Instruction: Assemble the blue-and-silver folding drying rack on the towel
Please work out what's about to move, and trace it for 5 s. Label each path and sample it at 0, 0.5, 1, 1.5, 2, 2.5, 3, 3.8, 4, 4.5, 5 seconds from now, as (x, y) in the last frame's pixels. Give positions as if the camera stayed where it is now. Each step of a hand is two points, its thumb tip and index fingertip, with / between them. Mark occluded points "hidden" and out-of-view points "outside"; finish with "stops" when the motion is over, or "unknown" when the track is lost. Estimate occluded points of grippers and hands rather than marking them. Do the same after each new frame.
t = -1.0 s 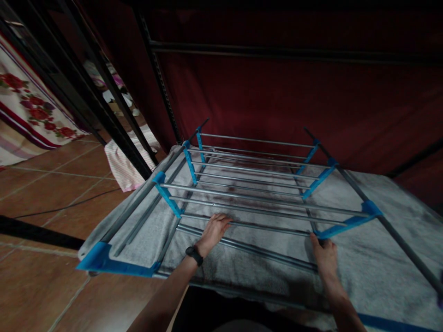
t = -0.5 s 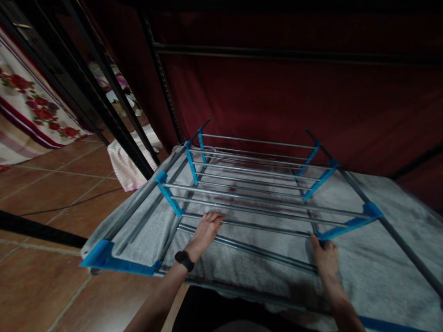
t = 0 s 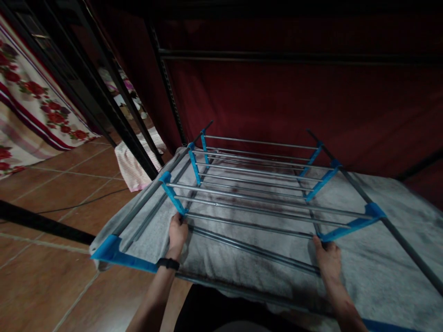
silver metal rod: (249, 248) (249, 248) (249, 248) (249, 248) (247, 246) (235, 244) (243, 238) (256, 223) stops
silver metal rod: (249, 253) (249, 253) (249, 253) (249, 253) (246, 250) (230, 249) (236, 249) stops

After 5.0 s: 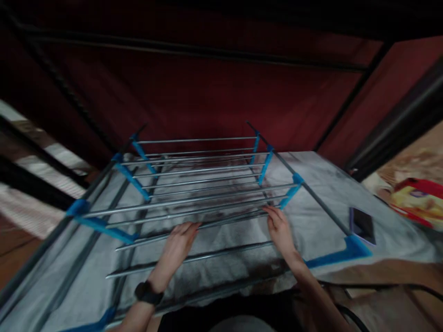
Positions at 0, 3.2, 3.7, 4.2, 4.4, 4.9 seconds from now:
left hand: (196, 234)/(200, 228) (204, 235)/(209, 222) stops
right hand: (269, 220)/(261, 210) (117, 250)/(127, 247) unknown

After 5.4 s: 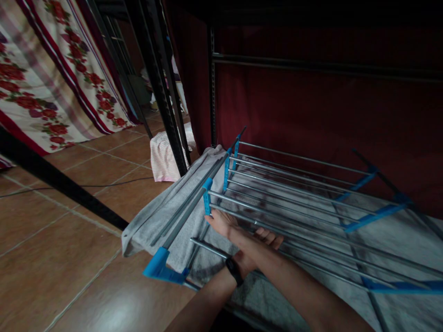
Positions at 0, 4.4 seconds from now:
blue-and-silver drying rack: (281, 208) (271, 202)
silver metal rod: (277, 245) (269, 239)
left hand: (272, 252)/(279, 241) (307, 256)/(314, 255)
right hand: (206, 217)/(209, 220) (363, 284)/(366, 273)

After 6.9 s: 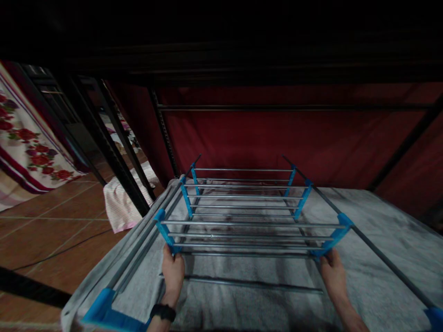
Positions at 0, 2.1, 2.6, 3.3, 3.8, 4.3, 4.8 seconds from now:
blue-and-silver drying rack: (248, 219) hidden (247, 213) (247, 208) (250, 210) (253, 212) (248, 211)
silver metal rod: (248, 255) hidden (248, 241) (248, 238) (250, 241) stops
silver metal rod: (242, 284) (242, 284) (242, 284) (242, 284) (242, 284) (242, 284) (237, 274)

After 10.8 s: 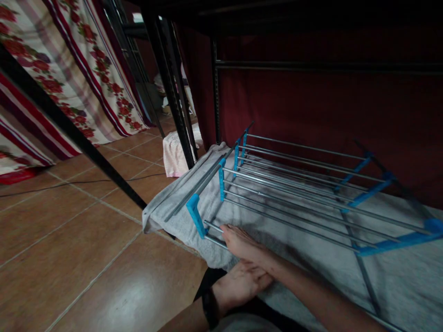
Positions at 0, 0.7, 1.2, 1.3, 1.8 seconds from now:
left hand: (267, 281)/(278, 276) (208, 230)/(207, 225) stops

